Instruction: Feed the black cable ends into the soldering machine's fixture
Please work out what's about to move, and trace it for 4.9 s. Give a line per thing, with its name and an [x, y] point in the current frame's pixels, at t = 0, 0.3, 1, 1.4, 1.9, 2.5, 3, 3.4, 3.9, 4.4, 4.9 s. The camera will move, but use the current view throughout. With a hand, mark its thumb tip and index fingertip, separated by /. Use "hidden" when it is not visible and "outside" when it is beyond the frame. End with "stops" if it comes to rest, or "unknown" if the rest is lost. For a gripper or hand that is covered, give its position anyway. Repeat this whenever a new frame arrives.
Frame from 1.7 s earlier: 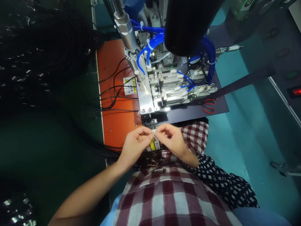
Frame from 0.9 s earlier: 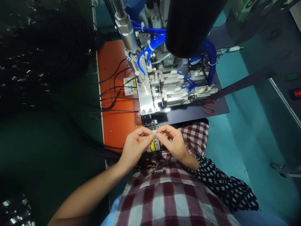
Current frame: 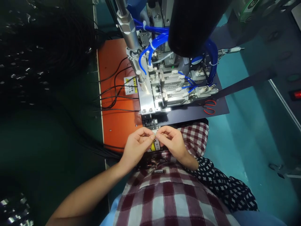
black cable with stripped wire ends: [113, 148] [113, 147] [113, 147] [113, 146] [113, 147] [113, 144] [113, 137] stops
left hand: [155, 134]/[152, 138] [154, 134]/[153, 137] [158, 138]/[154, 140] [156, 135]/[153, 139] [156, 135]/[153, 139] [154, 137]/[154, 136] [147, 131]/[154, 124] [146, 128]/[154, 122] stops
right hand: [155, 134]/[157, 136] [156, 134]/[157, 135] [156, 136]/[158, 137] [155, 136]/[158, 138] [157, 136]/[157, 135] [161, 129]/[164, 134] [159, 121]/[161, 125] [158, 119]/[160, 123] stops

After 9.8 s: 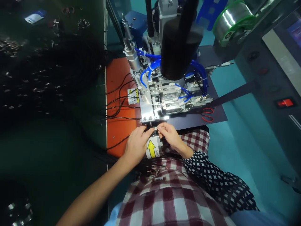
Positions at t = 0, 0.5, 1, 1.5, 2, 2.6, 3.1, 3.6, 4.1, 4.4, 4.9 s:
black cable with stripped wire ends: [118, 143] [136, 132] [136, 132] [134, 115] [122, 120] stops
black cable with stripped wire ends: hidden hidden hidden hidden hidden [99, 151] [85, 147] [47, 146] [91, 144] [132, 147] [155, 143]
left hand: [147, 135]/[153, 129] [133, 147]/[131, 134] [133, 145]/[132, 132] [129, 126]/[131, 115] [113, 162]/[113, 170] [97, 156]/[105, 147] [77, 157]/[84, 155] [36, 148]/[44, 144] [26, 141]/[29, 136] [120, 152]/[122, 142] [156, 146]/[161, 138]
right hand: [157, 126]/[159, 130] [157, 126]/[159, 130] [162, 124]/[161, 128] [170, 128]/[169, 132] [176, 131]/[175, 135] [160, 147]/[157, 143] [157, 148]/[155, 147] [135, 170]/[130, 144] [116, 184]/[114, 149] [150, 147]/[151, 146] [158, 142]/[159, 140]

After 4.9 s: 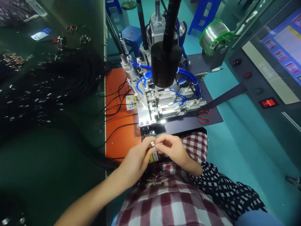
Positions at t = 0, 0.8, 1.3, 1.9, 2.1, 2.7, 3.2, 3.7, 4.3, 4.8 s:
black cable with stripped wire ends: [151, 146] [153, 140] [153, 141] [153, 142] [154, 145] [155, 156] [154, 147] [152, 145] [150, 144] [150, 143]
left hand: [153, 150]/[158, 142] [151, 145]/[153, 137] [152, 144]/[156, 136] [154, 142]/[154, 139] [155, 145]/[153, 146] [156, 155]/[155, 156] [152, 147]/[153, 148] [152, 147]/[152, 148] [151, 144]/[151, 145] [150, 142]/[149, 144]
right hand: [155, 146]/[156, 144] [158, 137]/[161, 140] [156, 141]/[157, 143] [154, 144]/[155, 149] [157, 145]/[156, 148] [159, 153]/[157, 154] [158, 143]/[156, 145] [154, 146]/[155, 147] [150, 146]/[152, 149] [151, 145]/[152, 146]

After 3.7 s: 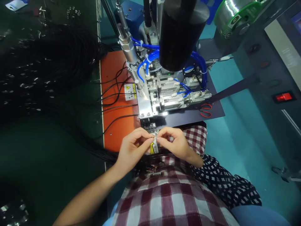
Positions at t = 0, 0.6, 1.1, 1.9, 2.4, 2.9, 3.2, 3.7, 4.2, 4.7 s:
black cable with stripped wire ends: [154, 137] [152, 137] [152, 136] [154, 136] [154, 135] [153, 136] [153, 136] [154, 135] [153, 133] [149, 126]
left hand: [154, 140]/[153, 140] [152, 136]/[152, 137] [151, 135]/[150, 136] [154, 137]/[153, 139] [154, 136]/[152, 138] [154, 135]/[152, 139] [153, 135]/[152, 138] [155, 138]/[155, 136] [153, 133]/[152, 135] [145, 128]/[148, 127]
right hand: [156, 139]/[157, 140] [152, 139]/[154, 141] [153, 138]/[153, 138] [157, 136]/[158, 139] [155, 136]/[157, 137] [156, 135]/[157, 138] [155, 136]/[155, 135] [155, 135]/[156, 139] [157, 134]/[158, 137] [156, 123]/[158, 126]

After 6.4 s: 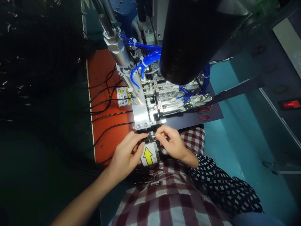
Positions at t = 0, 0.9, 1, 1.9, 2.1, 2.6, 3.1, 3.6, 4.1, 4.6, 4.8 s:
black cable with stripped wire ends: [106, 159] [151, 148] [150, 148] [153, 152] [153, 151] [152, 149] [152, 149] [152, 149] [150, 148] stops
left hand: [143, 143]/[148, 135] [151, 148]/[151, 147] [151, 148]/[151, 147] [153, 152]/[153, 153] [153, 151]/[152, 152] [154, 152]/[152, 151] [152, 151]/[151, 151] [151, 149]/[151, 149] [148, 146]/[148, 151] [148, 145]/[148, 147] [151, 148]/[150, 150]
right hand: [156, 134]/[157, 137] [153, 148]/[155, 151] [153, 148]/[154, 150] [156, 150]/[158, 152] [156, 151]/[158, 152] [156, 151]/[158, 155] [156, 150]/[158, 154] [155, 151]/[157, 154] [154, 149]/[156, 152] [154, 151]/[155, 154] [154, 149]/[156, 151]

